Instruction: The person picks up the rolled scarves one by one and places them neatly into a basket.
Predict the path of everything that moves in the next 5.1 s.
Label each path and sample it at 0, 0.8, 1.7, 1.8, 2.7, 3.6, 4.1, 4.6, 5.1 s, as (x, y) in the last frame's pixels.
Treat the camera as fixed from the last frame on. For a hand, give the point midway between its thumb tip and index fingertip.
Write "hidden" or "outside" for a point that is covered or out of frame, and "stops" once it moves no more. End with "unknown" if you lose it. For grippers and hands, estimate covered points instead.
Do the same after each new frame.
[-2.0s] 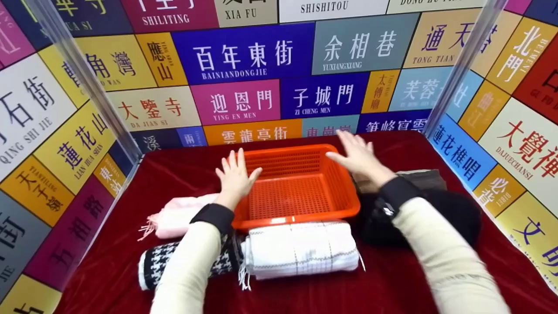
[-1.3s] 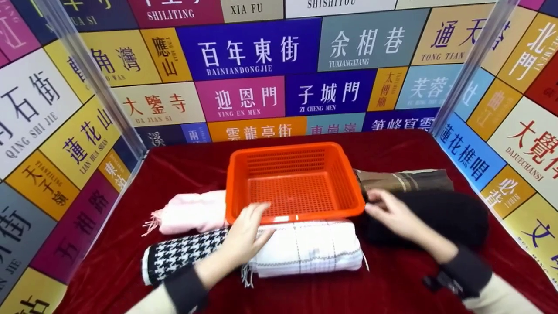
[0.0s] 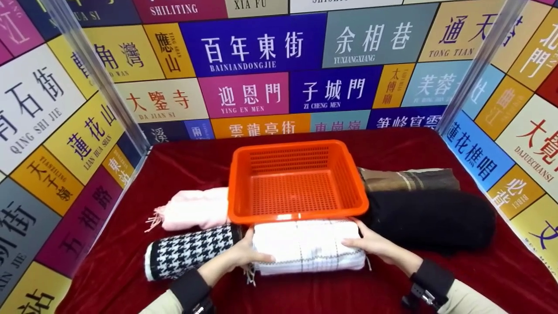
white checked rolled scarf: (308, 248) (308, 249) (310, 251) (312, 249) (306, 163) (293, 155) (293, 167) (293, 173) (293, 175)
left hand: (268, 235) (272, 240) (269, 241) (270, 239) (264, 160) (264, 142) (265, 156) unknown
right hand: (351, 223) (349, 232) (359, 234) (362, 232) (360, 144) (333, 139) (335, 157) (323, 153) (331, 137)

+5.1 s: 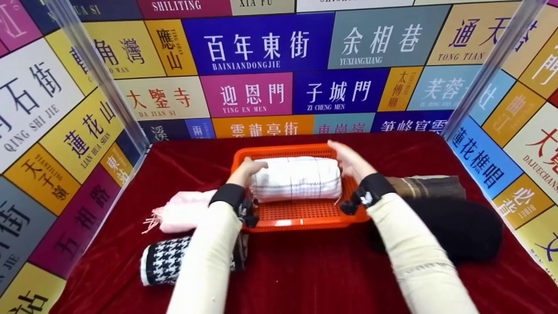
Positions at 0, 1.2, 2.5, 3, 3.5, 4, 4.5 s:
black and white houndstooth rolled scarf: (186, 259) (195, 257) (285, 258) (317, 254) stops
left hand: (263, 156) (210, 243) (291, 243) (322, 240) (307, 245) (282, 234) (287, 238)
right hand: (336, 141) (347, 243) (356, 231) (357, 228) (354, 235) stops

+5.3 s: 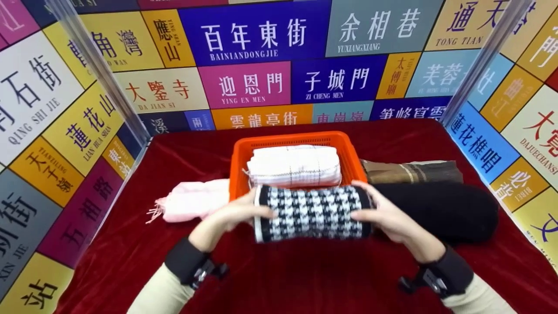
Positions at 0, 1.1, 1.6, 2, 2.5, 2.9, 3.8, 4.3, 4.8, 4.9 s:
black and white houndstooth rolled scarf: (312, 213) (300, 189) stops
black rolled scarf: (432, 212) (432, 212) (432, 212) (432, 212) (432, 212) (432, 212) (432, 217) (436, 220) (374, 252) (351, 256)
left hand: (282, 197) (279, 180) (279, 187) (279, 188) (288, 185) (296, 221) (298, 226) (292, 221) (297, 215) (298, 213)
right hand: (356, 194) (336, 175) (333, 183) (336, 181) (401, 168) (450, 196) (441, 204) (460, 206) (391, 226) (372, 230)

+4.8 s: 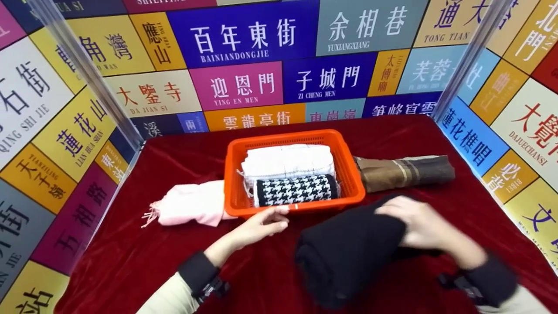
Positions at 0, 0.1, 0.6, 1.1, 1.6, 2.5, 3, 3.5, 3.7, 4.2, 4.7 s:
black rolled scarf: (366, 247) (345, 252) (303, 240) (305, 243) (305, 244) (304, 242) (305, 245) (305, 244) (305, 244) (305, 233) (300, 161)
left hand: (292, 214) (292, 211) (285, 222) (269, 225) (258, 233) (259, 228) (261, 235) (264, 234) (263, 233) (256, 218) (255, 151)
right hand: (384, 221) (365, 226) (320, 224) (329, 232) (360, 210) (350, 209) (343, 226) (342, 231) (344, 229) (353, 217) (344, 150)

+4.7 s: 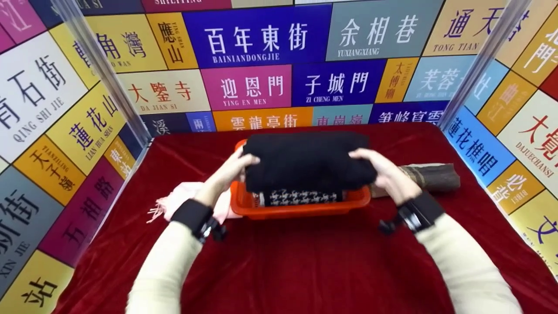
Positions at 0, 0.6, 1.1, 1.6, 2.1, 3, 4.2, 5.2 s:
black rolled scarf: (309, 162) (299, 151) (298, 158) stops
brown plaid rolled scarf: (412, 179) (412, 179) (412, 179) (412, 179) (412, 179) (410, 178) (420, 174) (341, 231)
left hand: (263, 151) (261, 134) (271, 149) (271, 156) (241, 148) (258, 222) (267, 232) (269, 227)
right hand: (352, 153) (343, 133) (328, 145) (327, 149) (376, 129) (403, 172) (417, 167) (339, 226)

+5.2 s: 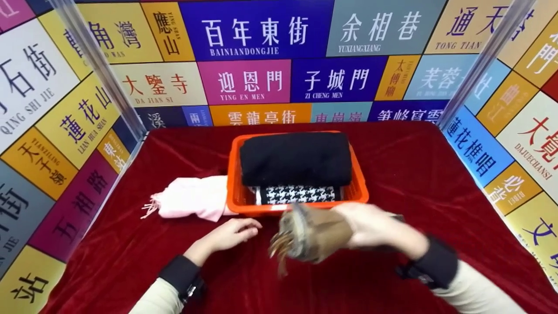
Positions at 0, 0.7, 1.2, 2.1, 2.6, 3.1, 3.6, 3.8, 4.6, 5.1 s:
brown plaid rolled scarf: (338, 231) (294, 237) (293, 238) (294, 239) (295, 237) (299, 199) (300, 185) stops
left hand: (265, 225) (274, 220) (281, 235) (266, 236) (262, 234) (265, 194) (271, 178) (275, 183) (276, 186) (226, 169)
right hand: (336, 226) (291, 228) (299, 232) (337, 231) (340, 231) (347, 199) (343, 179) (340, 183) (337, 185) (389, 169)

